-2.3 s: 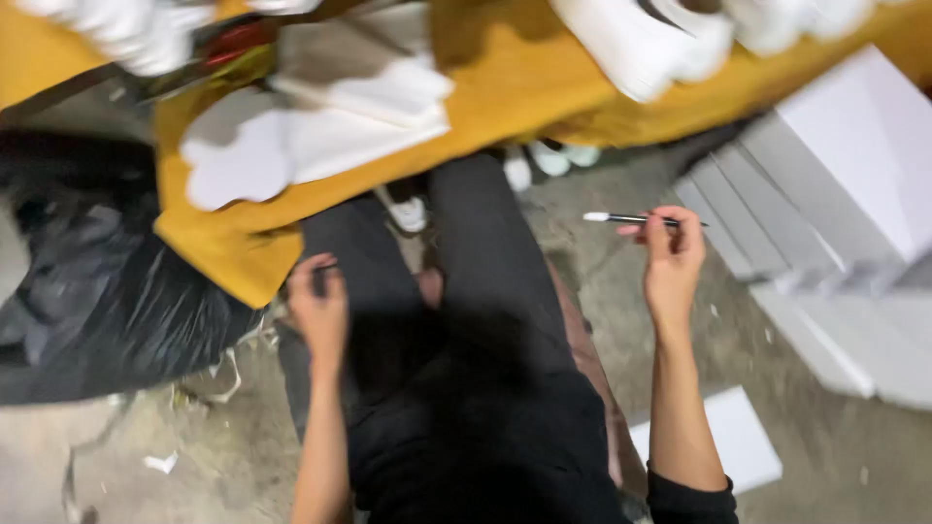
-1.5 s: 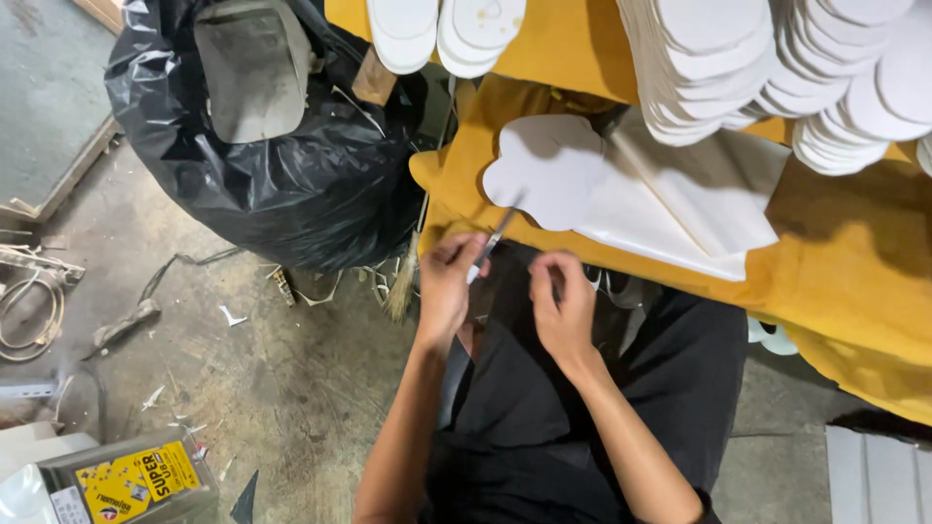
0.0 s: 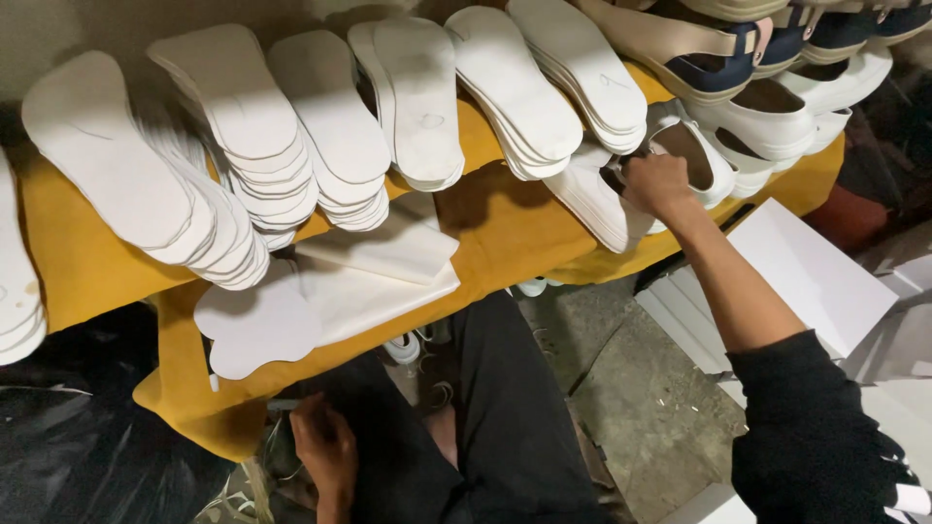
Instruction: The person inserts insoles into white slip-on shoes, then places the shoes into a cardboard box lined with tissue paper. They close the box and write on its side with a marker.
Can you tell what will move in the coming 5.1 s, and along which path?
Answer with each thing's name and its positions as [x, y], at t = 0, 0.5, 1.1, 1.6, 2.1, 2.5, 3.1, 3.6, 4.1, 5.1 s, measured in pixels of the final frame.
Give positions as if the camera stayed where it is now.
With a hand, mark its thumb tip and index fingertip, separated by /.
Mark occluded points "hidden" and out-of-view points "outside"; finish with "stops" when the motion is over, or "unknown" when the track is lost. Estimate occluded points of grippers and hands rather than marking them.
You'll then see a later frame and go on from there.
white quilted slip-on shoe: [588, 196] [528, 221] [489, 221] [495, 316] [448, 361] [410, 389] [401, 406] [385, 412] [394, 411] [390, 404]
white quilted slip-on shoe: hidden [597, 214] [542, 213] stops
white and tan insole: [422, 99] [422, 99] [422, 99] [422, 99] [422, 99] [422, 99] [400, 87] [386, 87] [384, 87] [349, 111]
left hand: [325, 412]/[320, 396] [327, 412]/[323, 395] [332, 414]/[324, 392] [393, 351]/[379, 333] [400, 383]/[360, 335] [377, 386]/[400, 362] [347, 401]/[406, 365] [335, 407]/[389, 365] [344, 408]/[385, 375] [342, 403]/[386, 366]
right hand: [640, 181]/[643, 196] [568, 197]/[581, 210] [474, 269]/[515, 237] [514, 303]/[510, 309] [513, 392]/[519, 411] [437, 452]/[427, 436] [364, 128]/[412, 147] [316, 144]/[347, 139] [375, 61]/[383, 59] [360, 51]/[380, 81]

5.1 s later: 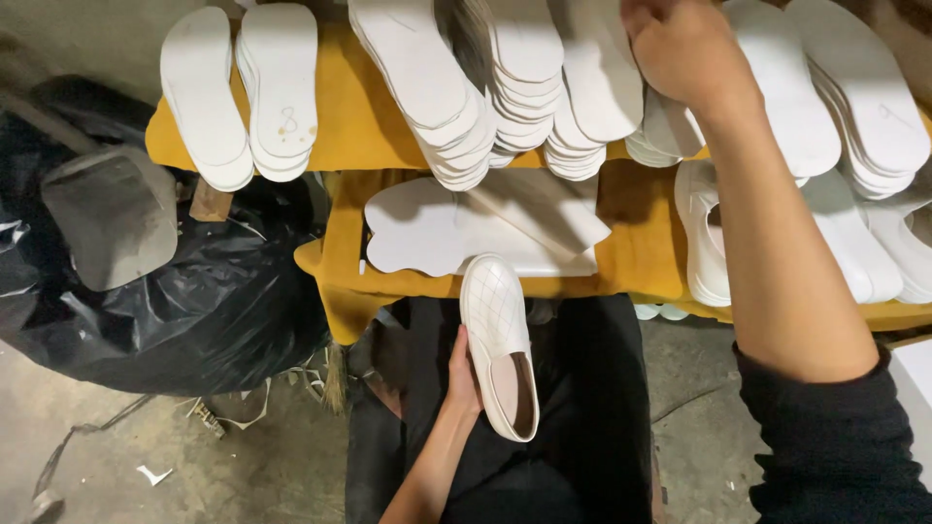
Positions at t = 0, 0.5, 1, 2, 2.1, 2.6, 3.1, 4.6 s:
white quilted slip-on shoe: [498, 346] [496, 346] [485, 334] [504, 347] [509, 347] [512, 330] [545, 351] [538, 357]
white and tan insole: [673, 102] [714, 91] [618, 343] [536, 385] [541, 388] [542, 375] hidden [546, 403]
left hand: [462, 325]/[504, 313] [459, 323]/[503, 313] [443, 321]/[496, 303] [463, 351]/[494, 330] [469, 351]/[498, 329] [469, 336]/[495, 314] [504, 359]/[524, 330] [495, 340]/[530, 333]
right hand: [642, 8]/[642, 43] [782, 32]/[784, 25] [618, 334]/[595, 306] [541, 409]/[552, 382] [540, 398]/[551, 373] [550, 415]/[546, 391] [554, 390]/[550, 374] [563, 441]/[540, 405]

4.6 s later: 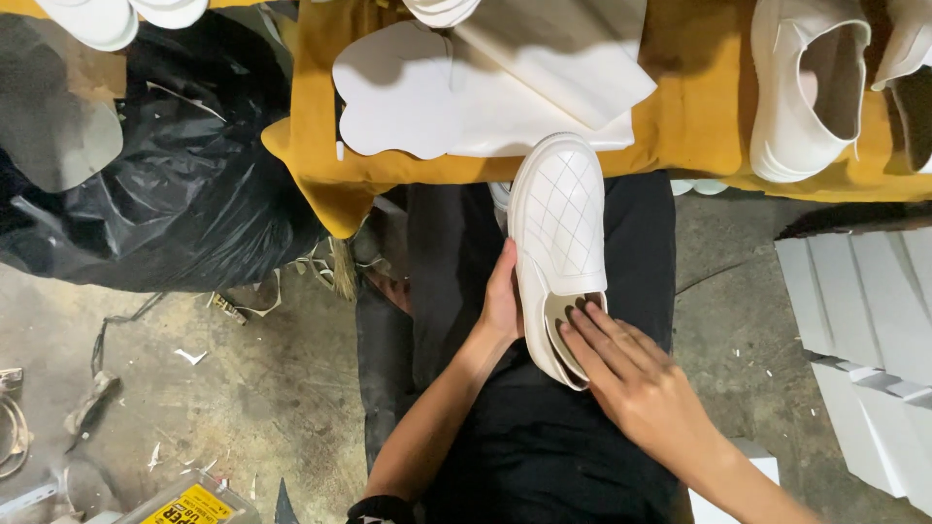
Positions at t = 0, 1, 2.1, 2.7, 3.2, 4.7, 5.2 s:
white quilted slip-on shoe: [559, 259] [541, 254] [542, 256] [544, 255] [540, 253] [572, 234] [557, 225]
white and tan insole: [571, 323] [558, 316] [561, 314] [565, 306] [555, 307] [568, 269] [539, 253]
left hand: [509, 241]/[551, 230] [491, 244]/[533, 227] [499, 254]/[518, 224] [502, 246]/[524, 229] [498, 245]/[524, 232] [526, 210]/[571, 205] [494, 193]/[585, 190]
right hand: [589, 365]/[564, 327] [576, 353]/[569, 343] [574, 342]/[553, 333] [574, 344]/[557, 332] [569, 345]/[548, 334] [674, 309]/[630, 272] [714, 299]/[677, 276]

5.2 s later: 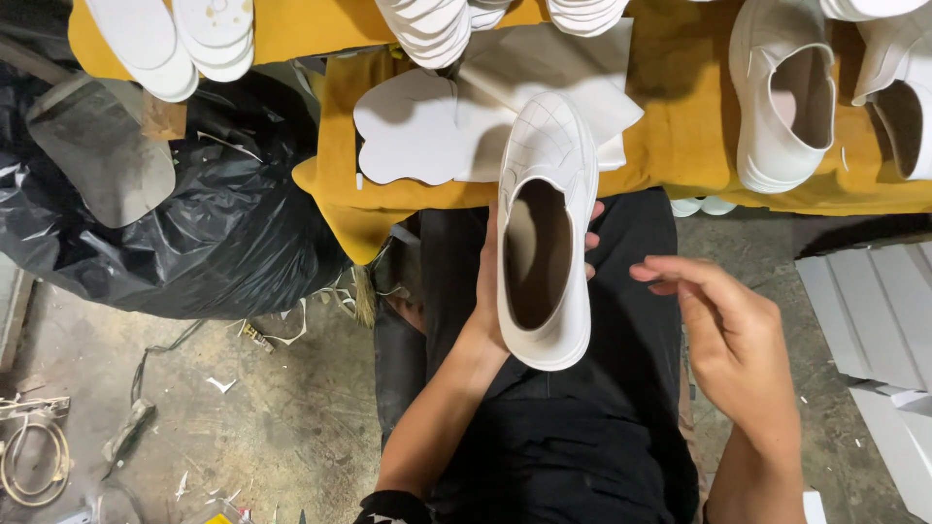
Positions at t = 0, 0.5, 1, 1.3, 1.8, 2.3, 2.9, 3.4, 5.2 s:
white quilted slip-on shoe: [548, 233] [654, 182] [696, 108] [685, 110] stops
white and tan insole: [533, 259] [666, 228] [708, 118] [696, 117] stops
white and tan insole: hidden outside outside outside outside outside [739, 124] [666, 257] [768, 114]
left hand: [489, 205]/[572, 201] [597, 156]/[637, 168] [556, 266]/[567, 262] [476, 263]/[484, 256] [465, 263]/[474, 256] [468, 265]/[475, 256] [616, 244]/[644, 167] [735, 260]/[725, 217] [673, 446]/[695, 422]
right hand: [682, 285]/[649, 267] [614, 284]/[726, 230] [670, 164]/[753, 118] [597, 178]/[586, 175] outside outside [740, 289]/[774, 260] [639, 303]/[692, 230] [774, 173]/[814, 129]

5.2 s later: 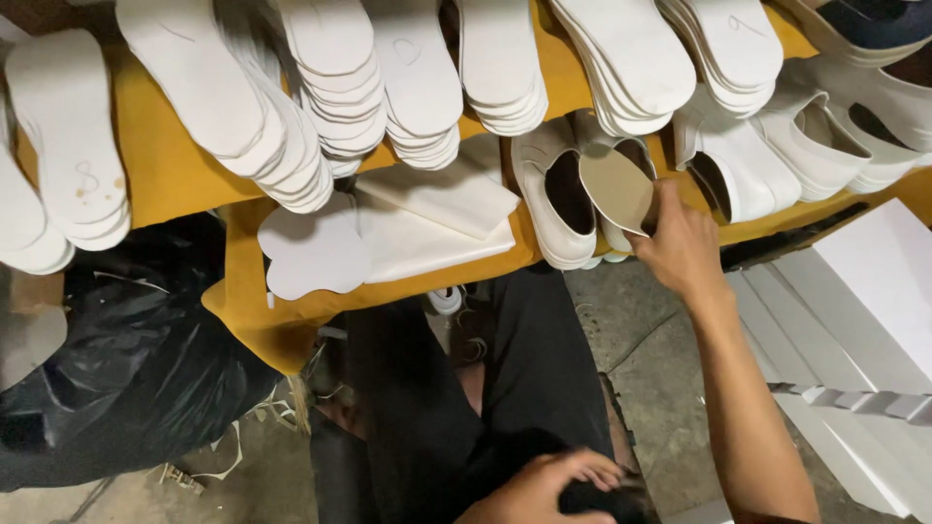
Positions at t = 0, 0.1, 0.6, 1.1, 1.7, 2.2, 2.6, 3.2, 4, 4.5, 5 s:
white quilted slip-on shoe: [620, 189] [624, 185] [618, 352] [533, 390] [402, 369] [396, 359] [406, 357] [446, 351] [457, 348] [452, 355] [474, 364]
white and tan insole: [617, 189] [628, 189] [684, 501] [658, 509] [476, 408] [446, 400] [452, 404] [464, 405] [477, 408] [479, 413] hidden
left hand: [605, 511]/[621, 479] [566, 459]/[567, 431] [533, 344]/[577, 307] [458, 361]/[544, 335] [360, 403]/[413, 321] [350, 378]/[418, 304] [370, 381]/[443, 309] [415, 368]/[454, 321] [421, 362]/[452, 330] [415, 363]/[455, 328] [434, 368]/[465, 338]
right hand: [633, 237]/[652, 199] [662, 242]/[667, 199] [641, 467]/[665, 511] [621, 513]/[637, 493] [492, 432]/[512, 400] [490, 441]/[476, 420] [467, 426]/[460, 404] [477, 400]/[469, 374] [480, 428]/[476, 412] [496, 419]/[492, 428] [519, 444]/[510, 443]

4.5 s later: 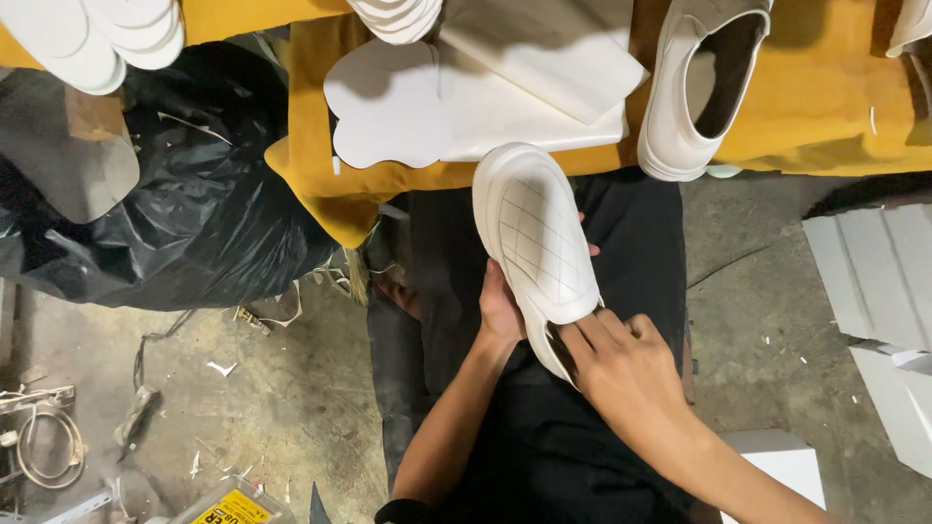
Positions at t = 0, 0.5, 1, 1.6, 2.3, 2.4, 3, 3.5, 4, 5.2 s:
white quilted slip-on shoe: [537, 259] [559, 273] [567, 275] [554, 264] [555, 268] [550, 259] [581, 297] [703, 235] [857, 61] [804, 59]
white and tan insole: [568, 329] hidden hidden [575, 312] [553, 307] [554, 301] [611, 398] [720, 301] [878, 70] [830, 79]
left hand: [493, 261]/[541, 229] [511, 269]/[548, 243] [519, 273]/[561, 247] [505, 241]/[590, 231] [491, 235]/[596, 233] [488, 229]/[586, 224] [538, 247]/[557, 245] [612, 192]/[724, 207] [615, 149]/[594, 107] [393, 142]/[393, 131]
right hand: [581, 336]/[574, 345] [591, 362]/[582, 360] [603, 379]/[586, 367] [607, 361]/[567, 313] [711, 335]/[681, 326] [660, 334]/[618, 329] [574, 306]/[562, 299] [647, 382]/[796, 302] [802, 143]/[923, 102] [718, 239]/[751, 209]

